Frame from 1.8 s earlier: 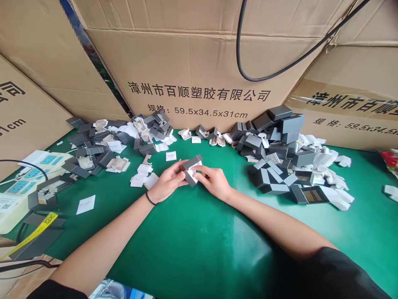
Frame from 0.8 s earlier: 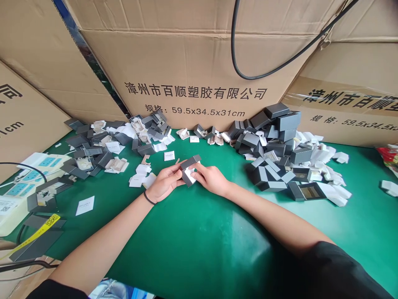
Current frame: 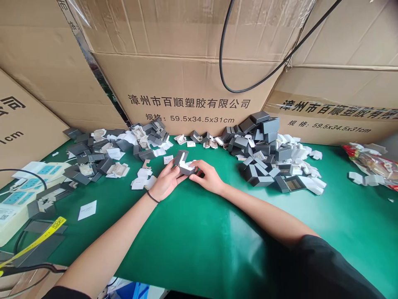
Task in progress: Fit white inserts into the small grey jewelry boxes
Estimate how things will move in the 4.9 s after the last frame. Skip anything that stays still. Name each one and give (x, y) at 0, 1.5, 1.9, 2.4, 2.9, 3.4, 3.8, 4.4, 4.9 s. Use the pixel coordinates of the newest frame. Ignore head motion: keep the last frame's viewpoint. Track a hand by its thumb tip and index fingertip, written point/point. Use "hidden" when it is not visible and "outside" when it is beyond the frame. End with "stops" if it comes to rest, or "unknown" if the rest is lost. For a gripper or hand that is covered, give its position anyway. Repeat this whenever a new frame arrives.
small grey jewelry box: (184, 164) (198, 157) (274, 126) (271, 128) stops
small grey jewelry box: (156, 128) (156, 128) (156, 128) (156, 128) (156, 128) (156, 130) (183, 139) (179, 164) (180, 169)
left hand: (180, 166)/(181, 155) (194, 164)/(194, 148) (270, 136)/(275, 127) (242, 163)/(247, 151) (172, 172)/(178, 172) (174, 174)/(182, 176) (173, 168)/(165, 149) (171, 159)/(180, 158) (173, 164)/(185, 162)
right hand: (189, 177)/(189, 167) (202, 168)/(205, 160) (293, 137)/(296, 126) (284, 134)/(280, 133) (199, 161)/(204, 176) (163, 142)/(159, 138) (183, 152)/(185, 148) (188, 173)/(184, 168) (193, 164)/(194, 161)

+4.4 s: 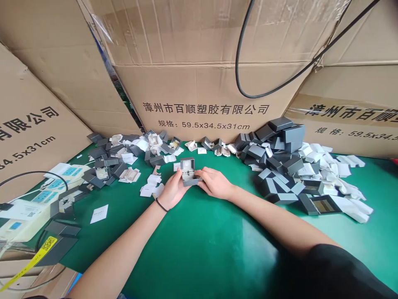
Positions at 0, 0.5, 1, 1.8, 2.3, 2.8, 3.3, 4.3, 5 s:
small grey jewelry box: (189, 172) (190, 177) (196, 161) (202, 168) stops
white folded box liner: (200, 175) (200, 174) (206, 159) (200, 165) stops
left hand: (181, 166)/(190, 165) (183, 171)/(196, 170) (187, 157)/(196, 155) (195, 161)/(200, 159) (195, 161)/(201, 158) (196, 162)/(200, 158) stops
right hand: (198, 183)/(194, 177) (204, 172)/(206, 168) (209, 160)/(213, 164) (203, 170)/(200, 170) (203, 172)/(200, 173) (203, 174)/(199, 175) (209, 177)/(197, 177) (212, 170)/(199, 161) (212, 170)/(199, 163)

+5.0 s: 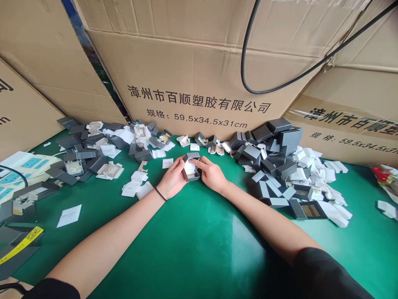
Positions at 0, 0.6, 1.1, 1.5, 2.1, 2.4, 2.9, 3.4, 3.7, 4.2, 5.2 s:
small grey jewelry box: (192, 167) (178, 167) (181, 167) (181, 168) (186, 169) (189, 170) (192, 171) (193, 171) (194, 172) (195, 174) (184, 167)
white folded box liner: (190, 167) (178, 169) (180, 169) (181, 169) (185, 170) (188, 171) (190, 173) (191, 173) (192, 174) (194, 175) (182, 168)
small white lid card: hidden (191, 167) (196, 162) (196, 158) (201, 159) (195, 163) (193, 164) (193, 164) (194, 165) (196, 168) (184, 158)
left hand: (185, 160)/(189, 156) (171, 160)/(180, 158) (174, 160)/(188, 159) (174, 161)/(187, 159) (180, 162)/(189, 159) (183, 162)/(192, 159) (185, 163)/(191, 160) (188, 165)/(191, 164) (188, 165)/(191, 163) (191, 166)/(194, 164) (178, 159)/(185, 159)
right hand: (204, 170)/(190, 162) (194, 170)/(193, 165) (201, 160)/(200, 168) (199, 162)/(200, 161) (208, 162)/(205, 158) (204, 165)/(199, 163) (199, 165)/(194, 165) (201, 163)/(198, 167) (201, 163)/(198, 165) (200, 163)/(201, 165) (198, 168)/(197, 155)

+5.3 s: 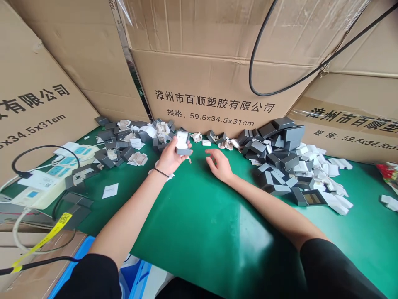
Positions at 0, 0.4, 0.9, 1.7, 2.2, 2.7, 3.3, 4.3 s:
small grey jewelry box: (183, 144) (140, 134) (168, 144) (193, 159) (196, 161) (195, 161) (189, 158) (199, 159)
white folded box liner: (182, 146) (141, 137) (169, 147) (193, 161) (195, 162) (195, 162) (189, 159) (201, 163)
small white lid card: (182, 137) (137, 128) (168, 137) (195, 153) (198, 154) (197, 154) (191, 151) hidden
white insert with flaps: (157, 168) (154, 173) (195, 156) (210, 159) (209, 160) (210, 160) (213, 156) (214, 154)
left hand: (176, 137)/(185, 137) (129, 129)/(138, 126) (159, 138)/(172, 135) (190, 152)/(198, 151) (193, 154)/(201, 151) (191, 153)/(199, 151) (186, 151)/(195, 149) (199, 159)/(196, 147)
right hand: (208, 157)/(204, 153) (153, 183)/(151, 172) (202, 151)/(200, 151) (221, 151)/(212, 151) (211, 162)/(208, 150) (211, 164)/(210, 153) (217, 160)/(212, 153) (219, 158)/(217, 151)

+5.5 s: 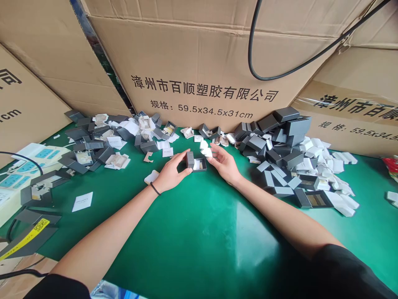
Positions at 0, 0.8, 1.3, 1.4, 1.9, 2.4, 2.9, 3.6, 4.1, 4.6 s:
white insert with flaps: (206, 149) (198, 161) (198, 165) (198, 165) (197, 164) (199, 165) (199, 165) (196, 167) stops
right hand: (208, 158)/(209, 144) (200, 170)/(200, 160) (201, 173)/(198, 166) (201, 173)/(198, 167) (202, 175)/(200, 174) (197, 171)/(199, 159) (197, 170)/(195, 163) (198, 171)/(193, 169) (197, 173)/(193, 168) (198, 173)/(196, 172)

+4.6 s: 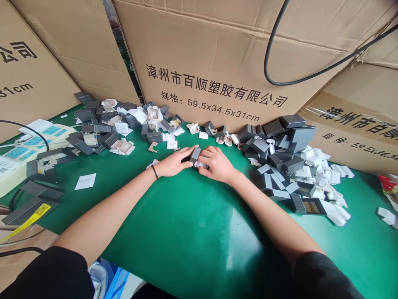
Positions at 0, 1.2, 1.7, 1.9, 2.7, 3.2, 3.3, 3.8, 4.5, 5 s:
small grey jewelry box: (197, 158) (194, 161) (202, 168) (209, 168) (217, 158) (227, 153) (225, 155) (221, 154) (225, 157) (224, 160)
white insert with flaps: (200, 164) (193, 166) (204, 171) (210, 172) (216, 163) (222, 157) (221, 158) (221, 150) (225, 164) (224, 165)
left hand: (194, 162)/(199, 146) (193, 161)/(199, 150) (196, 155)/(205, 143) (204, 159)/(211, 146) (220, 157)/(218, 153) (221, 160)/(219, 160) (221, 160)/(219, 161) (222, 155)/(218, 161) (222, 158)/(223, 147) (219, 157)/(221, 152)
right hand: (200, 167)/(198, 166) (194, 175)/(191, 170) (211, 165)/(200, 167) (211, 166)/(203, 169) (222, 157)/(216, 155) (228, 154)/(223, 158) (229, 154)/(224, 153) (223, 155)/(219, 151) (227, 159)/(223, 166) (228, 157)/(226, 165)

